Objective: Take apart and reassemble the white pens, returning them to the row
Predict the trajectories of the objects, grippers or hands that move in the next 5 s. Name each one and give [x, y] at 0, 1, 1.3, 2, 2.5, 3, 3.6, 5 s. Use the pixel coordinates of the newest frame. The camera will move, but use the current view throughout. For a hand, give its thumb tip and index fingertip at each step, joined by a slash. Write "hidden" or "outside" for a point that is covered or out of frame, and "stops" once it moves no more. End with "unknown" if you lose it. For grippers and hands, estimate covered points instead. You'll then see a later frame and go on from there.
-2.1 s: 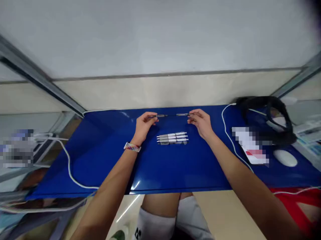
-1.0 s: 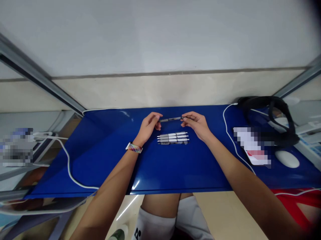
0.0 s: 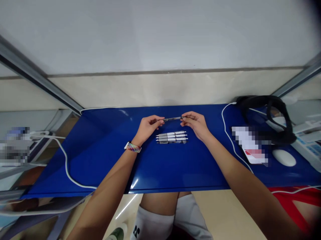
right hand: [182, 118]/[183, 117] [189, 114]/[181, 114] [187, 115]/[181, 113] [187, 115]/[182, 111] [189, 115]/[183, 112] [190, 116]/[184, 111] [190, 115]/[184, 112] [187, 115]/[184, 111]

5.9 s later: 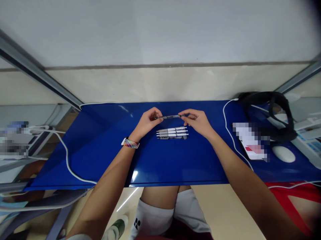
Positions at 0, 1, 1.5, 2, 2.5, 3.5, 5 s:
gray retractable pen: [172, 117] [174, 125] stops
left hand: [165, 120]/[162, 118] [165, 123]/[166, 126] [161, 115]/[165, 117] [160, 113]/[162, 116] [161, 113]/[163, 116] [162, 113]/[164, 117] [157, 110]/[161, 116]
right hand: [181, 117]/[179, 115] [186, 123]/[183, 126] [186, 124]/[182, 126] [183, 125]/[180, 126] [183, 125]/[179, 128] [182, 120]/[176, 122] [172, 143]/[173, 143]

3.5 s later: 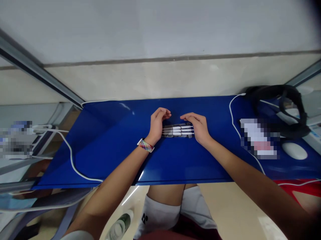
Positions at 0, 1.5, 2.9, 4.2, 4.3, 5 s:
gray retractable pen: [178, 137] [178, 137] [181, 113] stops
left hand: [166, 110]/[168, 114] [161, 107]/[165, 114] [175, 115]/[172, 112] [167, 106]/[166, 115] [172, 112]/[168, 109] [169, 109]/[166, 117]
right hand: [187, 117]/[181, 119] [177, 141]/[179, 140] [187, 112]/[187, 111] [191, 110]/[190, 108] stops

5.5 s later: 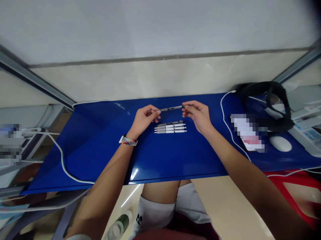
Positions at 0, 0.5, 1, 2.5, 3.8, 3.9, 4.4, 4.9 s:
left hand: [162, 112]/[160, 114] [161, 110]/[158, 108] [157, 109]/[154, 106] [153, 105]/[151, 108] [153, 104]/[150, 109] [153, 104]/[150, 109] [157, 106]/[154, 111] [155, 103]/[150, 119]
right hand: [183, 105]/[183, 104] [186, 105]/[185, 103] [190, 104]/[189, 102] [194, 104]/[192, 101] [197, 101]/[195, 99] [198, 101]/[195, 99] [188, 105]/[188, 103] [179, 110]/[179, 107]

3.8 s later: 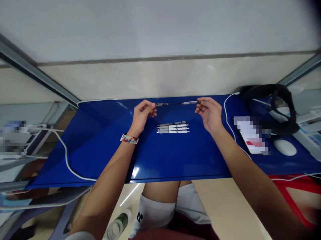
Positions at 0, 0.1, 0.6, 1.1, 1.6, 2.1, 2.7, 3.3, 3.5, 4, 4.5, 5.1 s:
gray retractable pen: [176, 104] [175, 104] [174, 106] [170, 110] [172, 107] [171, 108] [172, 109] [172, 110] [171, 111] [172, 108] stops
left hand: [156, 104]/[153, 109] [156, 104]/[153, 109] [160, 106]/[157, 111] [158, 103]/[153, 119] [160, 106]/[161, 100] [165, 115]/[160, 95] [164, 110]/[164, 109] [165, 112]/[164, 110] [166, 113]/[164, 112] [166, 111]/[163, 108] [165, 111]/[162, 108] [165, 110]/[161, 107]
right hand: [201, 102]/[199, 100] [201, 102]/[199, 100] [192, 105]/[191, 103] [182, 110]/[182, 108] [184, 109]/[184, 105] [184, 109]/[183, 106] [183, 109]/[182, 107] [184, 111]/[183, 108] [184, 112]/[183, 110] [191, 107]/[183, 104] [190, 107]/[186, 102] [189, 105]/[186, 102]

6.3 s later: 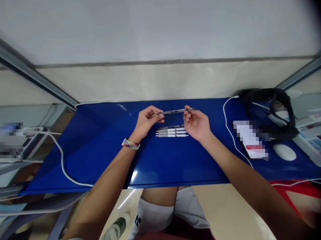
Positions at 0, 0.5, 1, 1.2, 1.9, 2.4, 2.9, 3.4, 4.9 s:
gray retractable pen: [174, 111] [172, 111] [171, 111] [171, 111] [171, 110] [170, 110] [170, 111] [172, 110] [172, 124]
left hand: [166, 115]/[161, 113] [164, 114]/[160, 113] [164, 114]/[159, 112] [163, 114]/[159, 112] [163, 114]/[160, 112] [162, 114]/[159, 111] [163, 114]/[158, 112] [164, 115]/[159, 113] [164, 124]/[165, 126]
right hand: [190, 111]/[187, 106] [190, 109]/[186, 106] [189, 109]/[186, 106] [189, 109]/[185, 106] [189, 107]/[184, 105] [187, 109]/[184, 107] [188, 108]/[184, 106] [187, 108]/[181, 106] [183, 122]/[179, 124]

